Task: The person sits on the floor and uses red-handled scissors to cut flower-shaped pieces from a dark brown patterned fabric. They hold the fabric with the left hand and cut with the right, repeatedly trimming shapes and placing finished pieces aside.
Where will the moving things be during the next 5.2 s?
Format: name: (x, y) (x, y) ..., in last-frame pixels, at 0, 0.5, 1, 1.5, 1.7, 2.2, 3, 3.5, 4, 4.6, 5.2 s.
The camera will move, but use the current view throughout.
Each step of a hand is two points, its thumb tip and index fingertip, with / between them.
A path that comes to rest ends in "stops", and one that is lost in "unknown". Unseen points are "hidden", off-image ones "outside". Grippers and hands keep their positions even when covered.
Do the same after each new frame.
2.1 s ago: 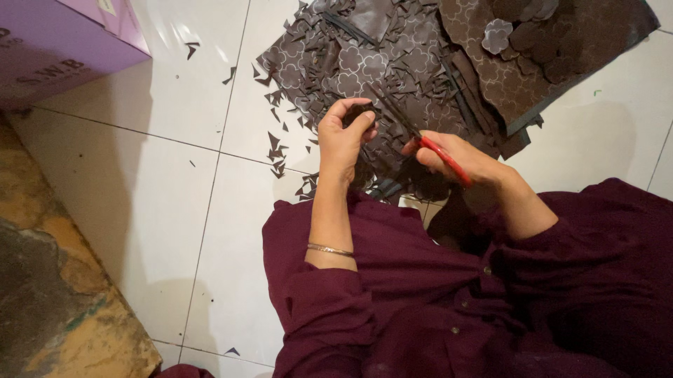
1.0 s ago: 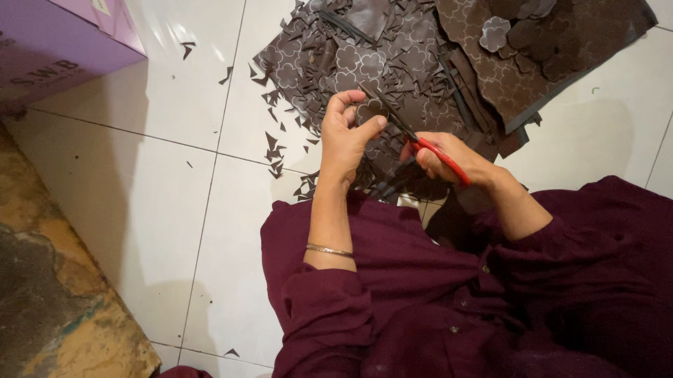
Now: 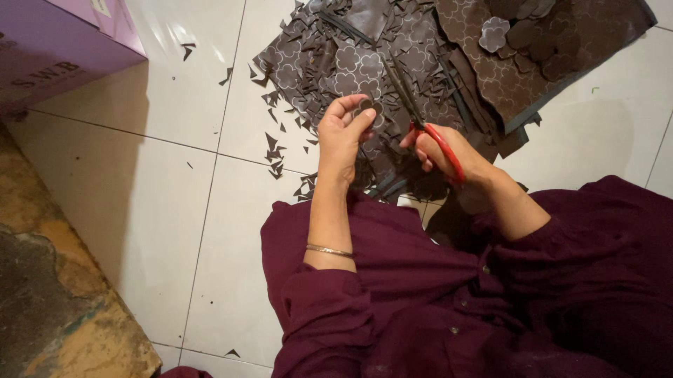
red-handled scissors: (417, 123) (406, 138) (406, 139) (411, 133) (407, 136) stops
left hand: (371, 112)/(365, 99) (374, 115)/(366, 98) (375, 117)/(368, 99) (373, 113)/(362, 99) (370, 111)/(360, 103) (376, 114)/(365, 105) (377, 114)/(365, 107) (376, 116)/(366, 107) (378, 117)/(368, 108) (381, 120)/(371, 109) (382, 122)/(373, 111)
right hand: (420, 141)/(409, 147) (406, 158)/(396, 156) (412, 150)/(399, 164) (413, 147)/(410, 164) (410, 159)/(397, 153) (409, 158)/(394, 155) (416, 153)/(403, 166) (422, 151)/(400, 171) (420, 151)/(406, 172) (428, 145)/(398, 171) (425, 144)/(395, 173)

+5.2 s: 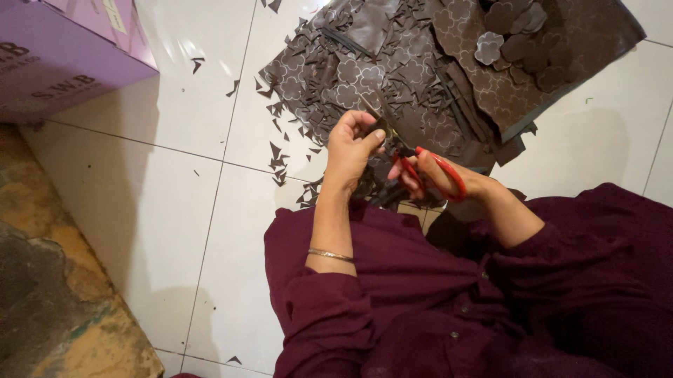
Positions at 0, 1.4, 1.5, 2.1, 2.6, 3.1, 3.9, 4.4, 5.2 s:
red-handled scissors: (404, 149) (431, 113) (433, 112) (471, 94) (504, 92) (404, 137) (402, 138) (405, 137) (414, 138)
brown fabric flower piece: (375, 128) (403, 139) (404, 137) (438, 105) (479, 113) (524, 122) stops
left hand: (383, 132)/(374, 121) (388, 131)/(393, 130) (385, 128)/(393, 129) (366, 143)/(352, 117) (365, 143)/(356, 114) (368, 114)/(361, 109) (379, 116)/(369, 109) (378, 115)/(367, 107) (371, 115)/(364, 104)
right hand: (425, 152)/(396, 181) (412, 142)/(423, 149) (413, 139)/(421, 147) (447, 110)/(456, 122) (498, 78)/(479, 89) (403, 154)/(396, 155) (411, 149)/(395, 164) (417, 151)/(404, 166) (422, 150)/(422, 166)

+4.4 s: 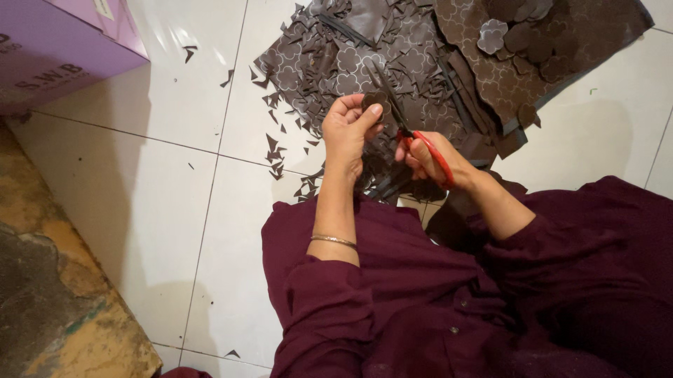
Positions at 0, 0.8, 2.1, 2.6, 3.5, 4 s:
red-handled scissors: (405, 129) (414, 130) (409, 132) (409, 131) (409, 131) (510, 90)
brown fabric flower piece: (375, 104) (367, 105) stops
left hand: (377, 106)/(366, 98) (371, 106)/(363, 94) (375, 104)/(358, 85) (374, 104)/(357, 85) (380, 109)/(363, 88) (375, 107)/(359, 92)
right hand: (417, 143)/(403, 159) (422, 142)/(422, 159) (422, 141)/(405, 163) (430, 141)/(412, 165) (428, 133)/(417, 169) (486, 92)/(513, 96)

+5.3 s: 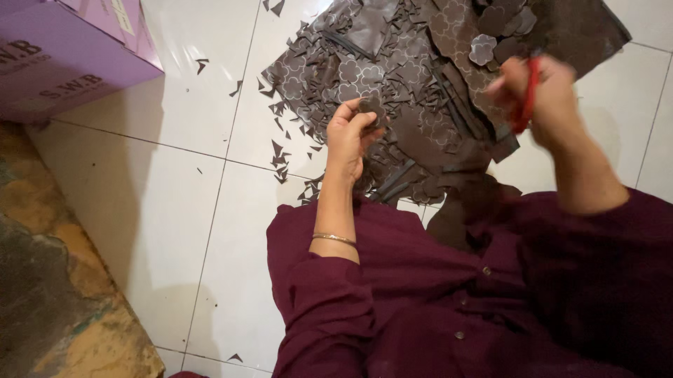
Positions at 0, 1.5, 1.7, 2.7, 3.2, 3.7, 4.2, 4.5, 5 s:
red-handled scissors: (529, 79) (413, 141) (414, 142) (413, 141) (413, 141) (415, 140) (424, 129) (411, 146) (411, 144)
brown fabric flower piece: (371, 111) (385, 116) (384, 116) (385, 116) (389, 118) (382, 116) (375, 116) (376, 117) (384, 118)
left hand: (371, 115)/(369, 102) (390, 121)/(383, 104) (390, 120)/(383, 104) (391, 120)/(380, 102) (394, 122)/(385, 103) (387, 120)/(381, 102) (382, 118)/(370, 107) (383, 119)/(368, 106) (389, 120)/(376, 105)
right hand: (507, 67)/(503, 84) (415, 159)/(404, 164) (416, 156)/(410, 167) (417, 153)/(416, 166) (414, 151)/(415, 168) (423, 148)/(422, 170) (421, 145)/(412, 153) (410, 165)/(399, 159) (409, 163)/(398, 160)

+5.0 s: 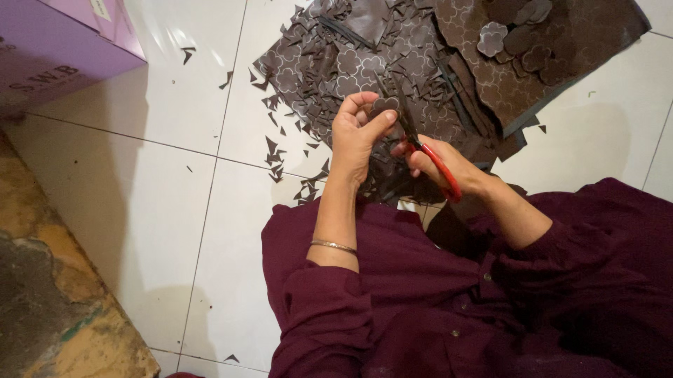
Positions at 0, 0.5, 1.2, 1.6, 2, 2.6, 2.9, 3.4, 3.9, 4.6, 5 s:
left hand: (390, 113)/(377, 96) (391, 112)/(377, 95) (394, 111)/(381, 96) (392, 112)/(379, 97) (386, 114)/(373, 97) (381, 113)/(366, 94) (383, 116)/(368, 94) (383, 116)/(368, 93) (379, 113)/(366, 86) (387, 116)/(376, 94) (383, 111)/(373, 100)
right hand: (410, 158)/(399, 154) (417, 147)/(406, 161) (418, 147)/(412, 165) (421, 148)/(413, 167) (424, 143)/(427, 168) (422, 151)/(408, 156) (423, 154)/(409, 162) (423, 147)/(417, 168) (421, 149)/(406, 150) (418, 148)/(409, 164) (416, 155)/(402, 153)

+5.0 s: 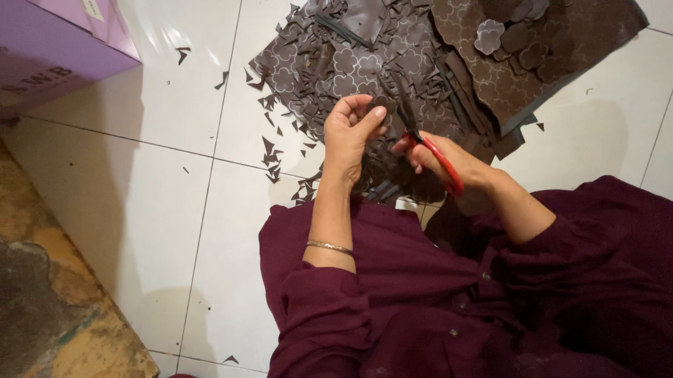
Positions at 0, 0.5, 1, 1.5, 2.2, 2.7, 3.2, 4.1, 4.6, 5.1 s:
red-handled scissors: (413, 133) (414, 136) (411, 133) (412, 131) (413, 133) (421, 123) (425, 117) (510, 67) (515, 80) (528, 97)
brown fabric flower piece: (380, 107) (381, 109) (382, 109) (382, 109) (380, 111) (364, 105) (392, 113) hidden hidden hidden
left hand: (381, 110)/(370, 99) (382, 112)/(374, 100) (382, 112)/(375, 100) (381, 111)/(374, 99) (380, 110)/(373, 99) (369, 107)/(358, 100) (389, 119)/(380, 102) (369, 105)/(360, 112) unknown
right hand: (414, 154)/(400, 152) (414, 155)/(400, 153) (417, 146)/(400, 157) (424, 139)/(402, 157) (424, 140)/(421, 166) (422, 133)/(407, 150) (417, 138)/(410, 138) (485, 73)/(476, 83) (490, 81)/(484, 90) (496, 109)/(493, 114)

